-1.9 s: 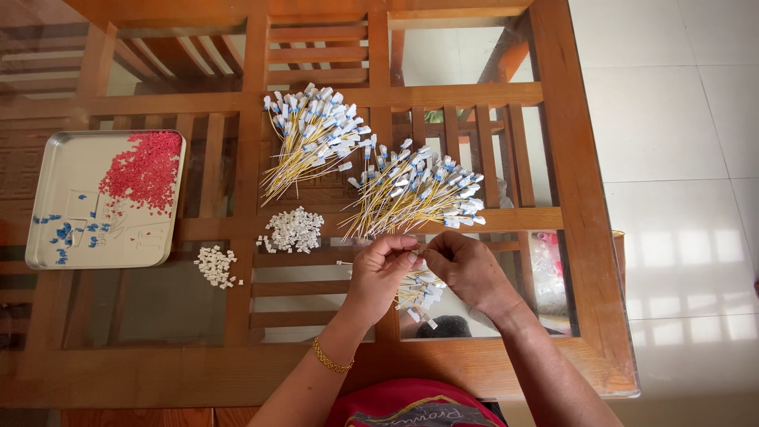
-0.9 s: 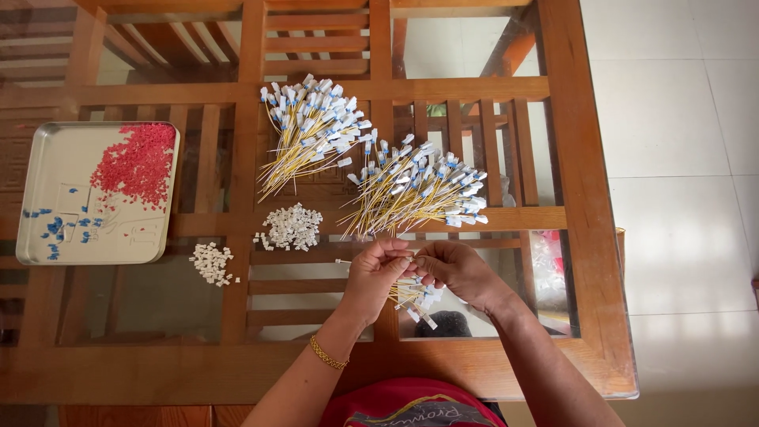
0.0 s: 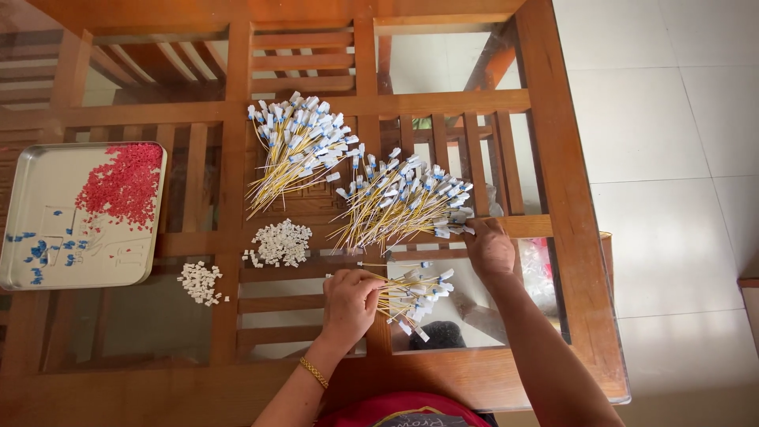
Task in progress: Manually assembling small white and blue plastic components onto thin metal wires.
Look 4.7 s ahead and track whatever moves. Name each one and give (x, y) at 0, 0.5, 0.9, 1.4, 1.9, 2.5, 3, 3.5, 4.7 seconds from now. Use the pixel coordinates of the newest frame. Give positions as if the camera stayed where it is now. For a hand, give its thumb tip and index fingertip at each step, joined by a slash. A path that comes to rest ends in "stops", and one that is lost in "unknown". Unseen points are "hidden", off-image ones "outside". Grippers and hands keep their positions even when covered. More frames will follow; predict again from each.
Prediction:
yellow wire with blue-white end: (451, 229) (436, 241) (432, 243) (409, 253) (415, 253) (408, 255) (393, 265) (399, 264) (414, 264)
left hand: (378, 286)/(383, 282) (429, 249)/(422, 227) (392, 252)/(395, 252) (408, 261)/(409, 255) (407, 259)/(412, 252) (400, 262)/(402, 260) (307, 267)/(292, 264) (298, 263)/(293, 261) (399, 264)/(409, 258)
right hand: (467, 232)/(471, 223) (450, 249)/(454, 232) (474, 247)/(482, 227) (418, 259)/(418, 252) (424, 260)/(420, 257) (416, 264)/(415, 259) (418, 263)/(419, 265) (421, 260)/(420, 262) (420, 263)/(420, 270)

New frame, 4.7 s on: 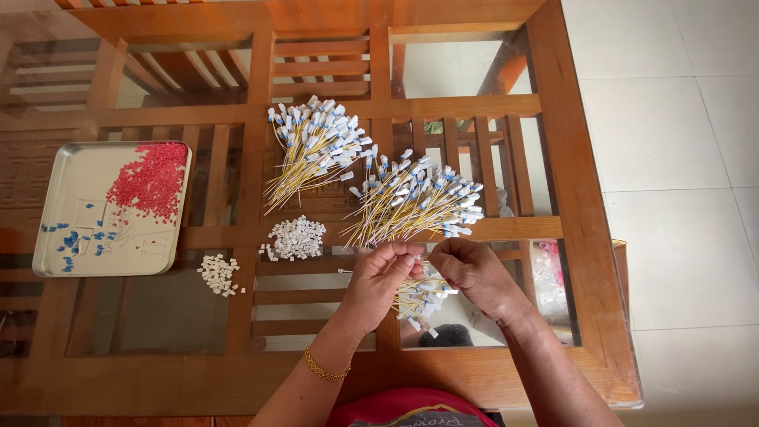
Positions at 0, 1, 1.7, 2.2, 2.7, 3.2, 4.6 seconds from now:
yellow wire with blue-white end: (427, 260) (425, 262) (438, 261) (471, 267) (483, 266) (470, 278) (455, 282)
small white plastic connector: (419, 257) (417, 262) (429, 263) (462, 269) (472, 264) (467, 281) (445, 281)
left hand: (412, 259)/(422, 253) (407, 259)/(417, 255) (422, 262)/(432, 255) (457, 267)/(464, 261) (462, 263)/(469, 258) (460, 282)/(465, 281) (435, 281)/(446, 274)
right hand: (433, 259)/(433, 266) (431, 261)/(434, 266) (442, 266)/(446, 270) (477, 270)/(475, 270) (491, 265)/(487, 271) (477, 282)/(474, 281) (463, 286)/(459, 282)

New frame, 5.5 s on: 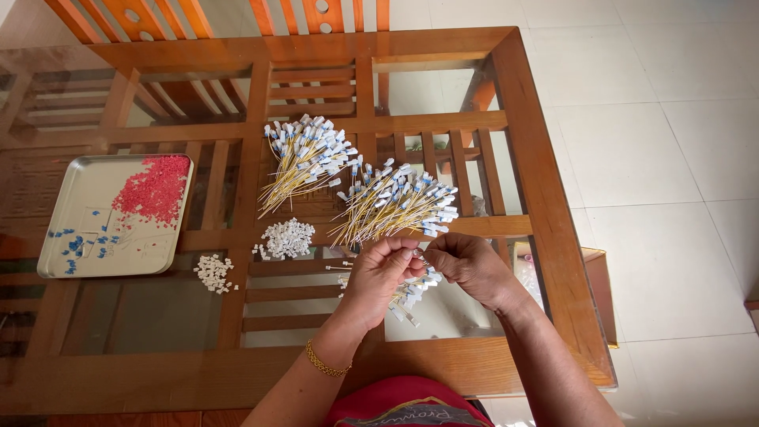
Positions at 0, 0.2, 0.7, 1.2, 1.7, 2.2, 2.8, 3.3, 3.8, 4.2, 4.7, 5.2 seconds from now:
yellow wire with blue-white end: (423, 254) (423, 253) (415, 246) (391, 250) hidden hidden hidden hidden hidden hidden hidden hidden
yellow wire with blue-white end: hidden hidden hidden hidden (376, 202) (371, 191) (416, 200) (398, 216) (403, 219) (395, 229) (387, 237) (386, 238)
left hand: (406, 250)/(414, 247) (406, 249)/(414, 245) (408, 249)/(413, 244) (371, 268)/(374, 265) (350, 253)/(351, 245) (354, 206)/(348, 190) (379, 210)/(382, 210) (390, 221)/(394, 218) (392, 224)/(396, 218) (390, 232)/(393, 231) (293, 236)/(285, 226) (318, 227)/(315, 224)
right hand: (427, 255)/(426, 258) (427, 252)/(426, 255) (419, 249)/(419, 253) (409, 248)/(409, 247) (377, 198)/(377, 192) (387, 191)/(389, 188) (455, 199)/(454, 185) (406, 221)/(405, 216) (414, 221)/(409, 223) (401, 234)/(399, 231) (407, 237)/(406, 240) (404, 236)/(405, 240)

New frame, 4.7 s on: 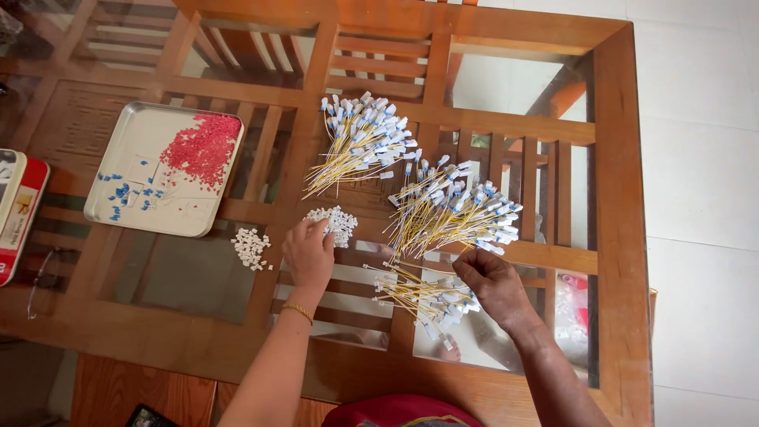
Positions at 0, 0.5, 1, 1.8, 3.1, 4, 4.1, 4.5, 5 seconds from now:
yellow wire with blue-white end: (436, 262) (435, 263) (447, 252) (482, 270) (477, 268) (474, 264) (473, 264) (472, 269) (463, 266)
left hand: (335, 236)/(329, 224) (361, 229)/(358, 226) (413, 236)/(412, 233) (466, 266)/(475, 261) (463, 264)/(471, 262) (460, 263)/(467, 257) (461, 264)/(467, 258) (460, 269)/(467, 265) (456, 268)/(463, 264)
right hand: (459, 267)/(457, 269) (456, 266)/(455, 269) (467, 257)/(462, 257) (489, 274)/(484, 275) (485, 272)/(483, 275) (483, 267)/(480, 269) (483, 268)/(482, 271) (480, 271)/(480, 273) (472, 269)/(471, 272)

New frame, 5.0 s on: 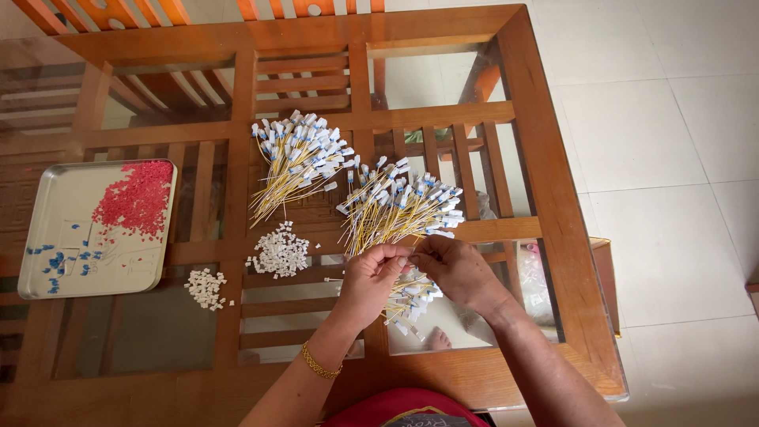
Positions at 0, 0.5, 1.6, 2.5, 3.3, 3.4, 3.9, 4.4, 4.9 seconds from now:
yellow wire with blue-white end: (410, 256) (390, 277) hidden hidden hidden hidden hidden hidden hidden
yellow wire with blue-white end: hidden hidden (413, 210) (416, 245) (416, 248) (413, 249) (400, 256) (394, 249) (414, 249)
left hand: (405, 260)/(411, 254) (389, 278)/(393, 274) (404, 220)/(395, 200) (409, 251)/(409, 249) (408, 253)/(411, 249) (407, 254)/(409, 252) (328, 250)/(322, 241) (344, 239)/(342, 238) (404, 257)/(406, 248)
right hand: (416, 257)/(418, 260) (396, 277)/(399, 279) (433, 211)/(426, 201) (419, 253)/(420, 243) (425, 254)/(422, 256) (421, 257)/(419, 256) (420, 252)/(424, 253) (411, 246)/(412, 254) (419, 250)/(418, 254)

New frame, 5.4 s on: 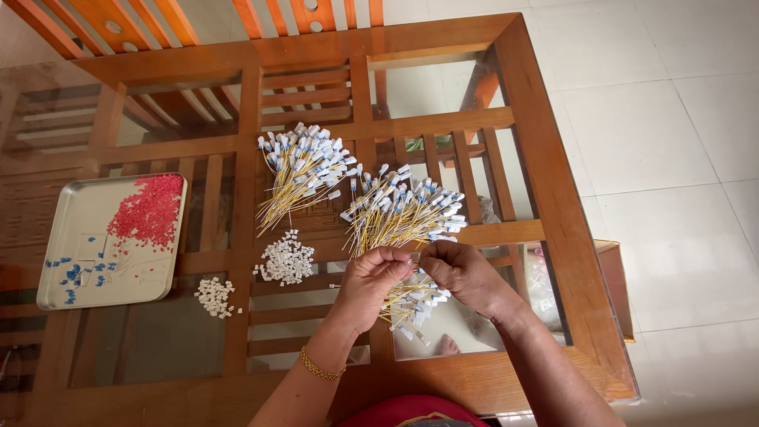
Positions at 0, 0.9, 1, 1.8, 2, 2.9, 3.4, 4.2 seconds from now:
yellow wire with blue-white end: (419, 260) (416, 260) (414, 263) (380, 275) (392, 271) hidden hidden hidden
yellow wire with blue-white end: hidden hidden hidden hidden (387, 186) (424, 231) (416, 254) (405, 259)
left hand: (404, 265)/(407, 258) (408, 264)/(412, 259) (409, 266)/(411, 260) (377, 189)/(375, 187) (394, 186)/(386, 183) (394, 247)/(399, 242) (412, 258)/(414, 257) (402, 263)/(403, 261)
right hand: (422, 261)/(420, 266) (420, 262)/(423, 264) (417, 264)/(420, 266) (395, 285)/(395, 279) (408, 279)/(407, 273) (461, 217)/(458, 207) (419, 261)/(416, 249) (409, 267)/(406, 258)

